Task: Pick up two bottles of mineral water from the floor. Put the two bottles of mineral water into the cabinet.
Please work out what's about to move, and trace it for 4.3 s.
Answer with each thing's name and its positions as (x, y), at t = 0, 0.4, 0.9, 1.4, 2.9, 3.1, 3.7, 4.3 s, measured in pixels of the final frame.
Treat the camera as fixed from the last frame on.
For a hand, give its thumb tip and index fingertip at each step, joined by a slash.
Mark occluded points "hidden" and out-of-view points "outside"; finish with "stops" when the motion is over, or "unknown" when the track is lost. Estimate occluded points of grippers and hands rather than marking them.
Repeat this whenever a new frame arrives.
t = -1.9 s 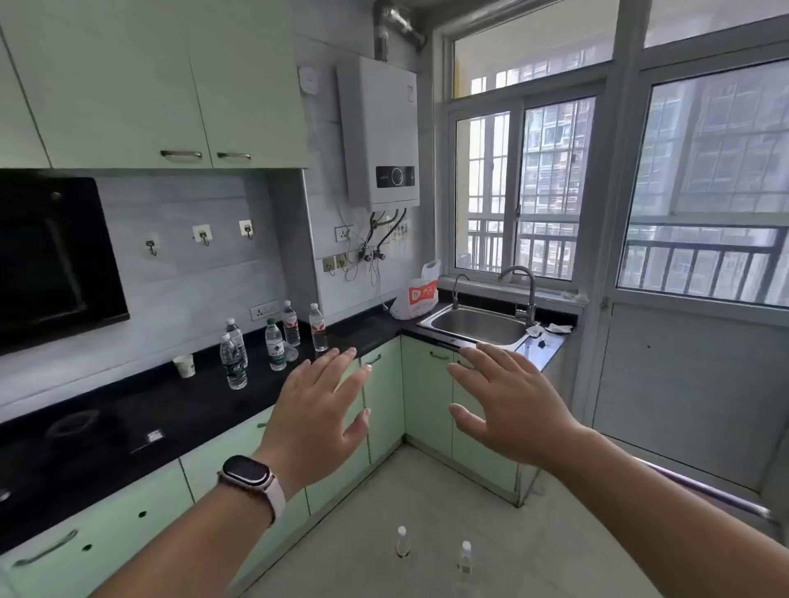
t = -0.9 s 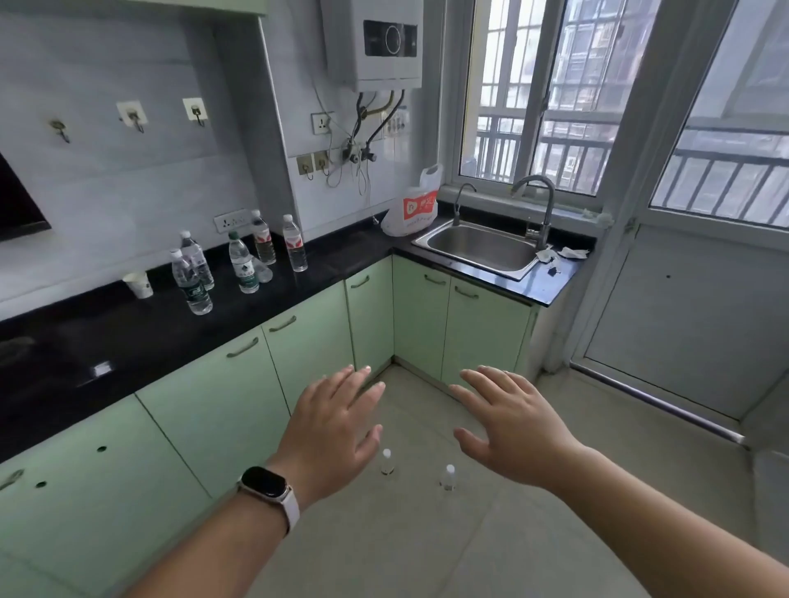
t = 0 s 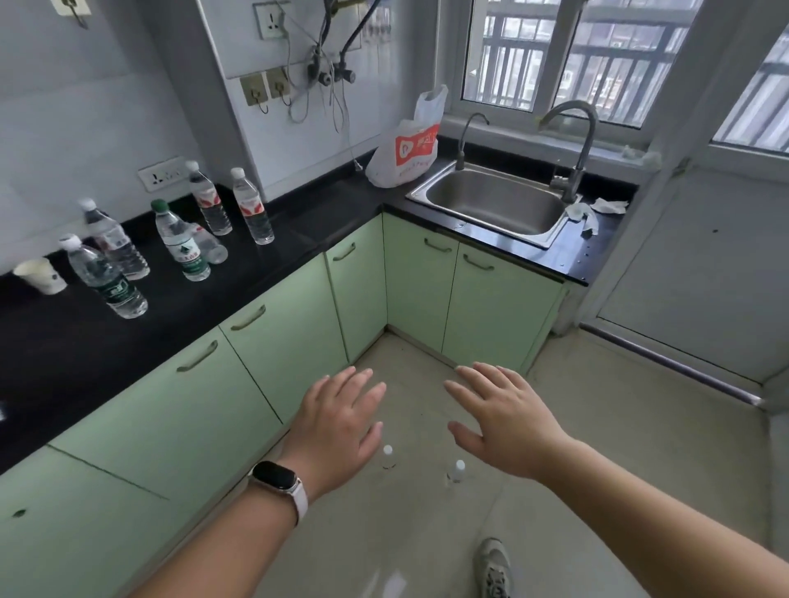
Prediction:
red-label water bottle with white cap: (388, 459) (388, 459) (388, 459) (388, 459) (405, 434) (405, 415) (339, 341) (258, 286)
red-label water bottle with white cap: (455, 473) (455, 473) (455, 473) (455, 473) (453, 444) (454, 421) (391, 353) (308, 279)
left hand: (375, 426)/(375, 395) (428, 363)/(421, 347) (404, 384)/(397, 375) (388, 442)/(380, 426) (411, 444)/(402, 429) (412, 424)/(403, 409) (352, 355)/(340, 334) (275, 285)/(254, 275)
right hand: (453, 429)/(454, 390) (484, 362)/(480, 346) (463, 398)/(468, 387) (446, 444)/(459, 426) (446, 451)/(460, 434) (446, 428)/(459, 411) (377, 361)/(399, 340) (297, 291)/(311, 265)

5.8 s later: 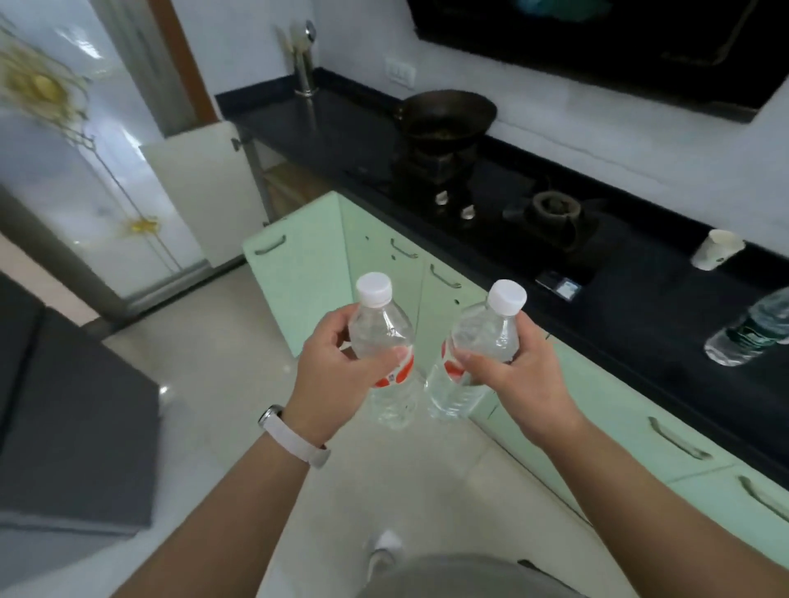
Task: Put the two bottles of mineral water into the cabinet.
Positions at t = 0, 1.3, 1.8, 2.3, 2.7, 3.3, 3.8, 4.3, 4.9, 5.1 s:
red-label water bottle with white cap: (383, 354) (176, 185) (35, 180) (14, 153) (64, 124) (154, 91) (193, 82) (193, 84) (223, 136) (239, 161)
red-label water bottle with white cap: (475, 351) (240, 178) (103, 163) (70, 139) (112, 120) (189, 91) (224, 97) (215, 99) (248, 150) (261, 169)
left hand: (406, 354)/(377, 317) (195, 207)/(166, 195) (65, 190)/(47, 195) (46, 165)/(33, 161) (85, 137)/(81, 142) (171, 107)/(168, 102) (207, 102)/(214, 99) (205, 102)/(219, 104) (233, 155)/(239, 150) (248, 176)/(254, 170)
right hand: (453, 359)/(472, 323) (227, 196)/(239, 175) (107, 186)/(119, 160) (75, 161)/(92, 139) (114, 140)/(131, 126) (190, 109)/(208, 96) (225, 109)/(251, 108) (223, 115)/(234, 111) (250, 160)/(269, 161) (263, 177)/(280, 177)

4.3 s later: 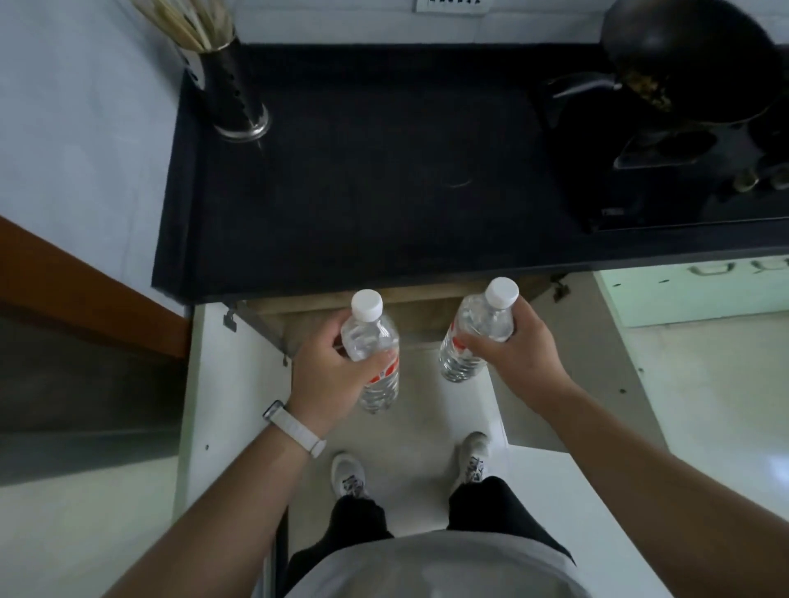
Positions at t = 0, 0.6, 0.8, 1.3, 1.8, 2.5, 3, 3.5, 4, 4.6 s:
red-label water bottle with white cap: (372, 353) (399, 360) (399, 358) (389, 348) (380, 315) (375, 275) (377, 269) (370, 254) (367, 246) (371, 252)
red-label water bottle with white cap: (476, 332) (471, 337) (460, 336) (430, 337) (431, 313) (426, 273) (427, 264) (419, 248) (412, 237) (414, 242)
left hand: (396, 351)/(372, 320) (408, 364)/(389, 343) (406, 360)/(389, 340) (394, 347)/(374, 330) (385, 308)/(372, 293) (383, 266)/(371, 253) (386, 275)/(371, 259) (377, 273)/(368, 263) (376, 266)/(363, 251) (386, 307)/(381, 286)
right hand: (461, 337)/(482, 309) (457, 344)/(469, 314) (446, 340)/(459, 314) (422, 336)/(429, 317) (429, 305)/(434, 290) (417, 263)/(427, 243) (412, 270)/(435, 249) (409, 265)/(421, 246) (402, 255)/(411, 234) (418, 301)/(420, 280)

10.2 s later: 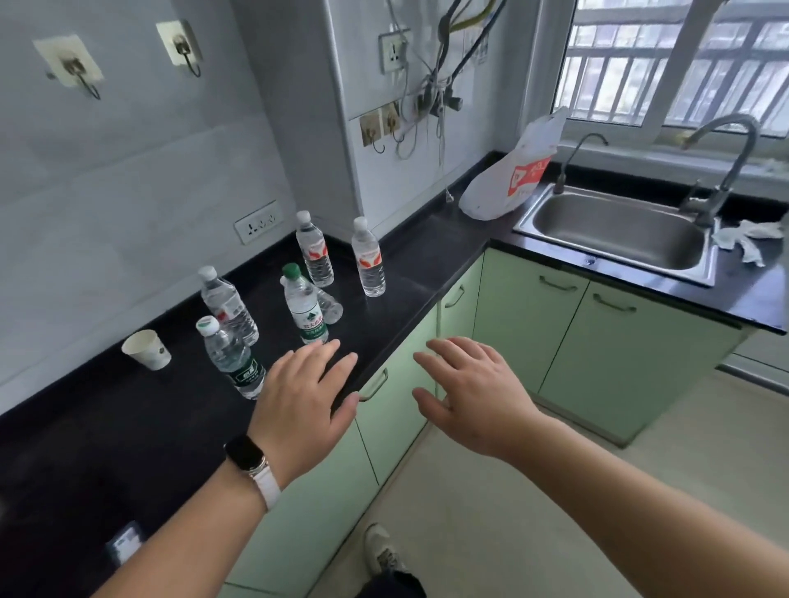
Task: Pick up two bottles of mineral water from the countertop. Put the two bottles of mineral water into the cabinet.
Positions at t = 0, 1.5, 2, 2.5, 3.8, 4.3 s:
dark-green-label water bottle with white and green cap: (233, 359) (232, 360) (235, 368) (203, 376) (216, 485) outside
green-cap water bottle with white and green label: (304, 307) (303, 306) (296, 311) (252, 317) (247, 375) outside
left hand: (350, 391)/(343, 360) (247, 349)/(219, 336) (256, 351)/(225, 351) (222, 360)/(188, 361) (248, 439)/(200, 458) outside
right hand: (419, 393)/(422, 363) (301, 315)/(296, 292) (296, 319)/(287, 302) (247, 327)/(239, 305) (264, 386)/(221, 363) outside

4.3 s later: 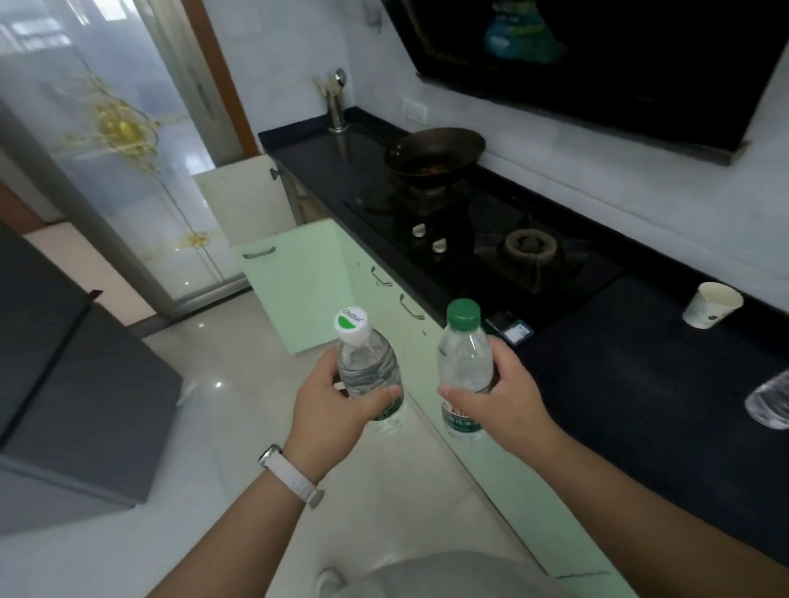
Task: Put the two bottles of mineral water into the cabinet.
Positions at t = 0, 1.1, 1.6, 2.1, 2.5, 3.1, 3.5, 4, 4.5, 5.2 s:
dark-green-label water bottle with white and green cap: (371, 371) (47, 322) (54, 235) (105, 192) (133, 163) (180, 142) (205, 138) (230, 140) (240, 148) (290, 213)
green-cap water bottle with white and green label: (464, 367) (108, 281) (121, 216) (133, 176) (157, 164) (211, 147) (232, 140) (237, 139) (246, 149) (295, 215)
left hand: (396, 393)/(371, 355) (68, 328)/(48, 313) (71, 244)/(52, 229) (112, 197)/(109, 186) (139, 170)/(136, 158) (180, 145)/(185, 142) (206, 143)/(209, 136) (227, 145)/(234, 139) (237, 153)/(244, 147) (290, 218)/(294, 211)
right hand: (441, 393)/(458, 345) (97, 300)/(100, 272) (109, 228)/(118, 207) (125, 187)/(130, 172) (144, 168)/(166, 157) (201, 151)/(216, 144) (220, 144)/(237, 138) (230, 143)/(240, 136) (239, 153)/(251, 144) (288, 218)/(298, 212)

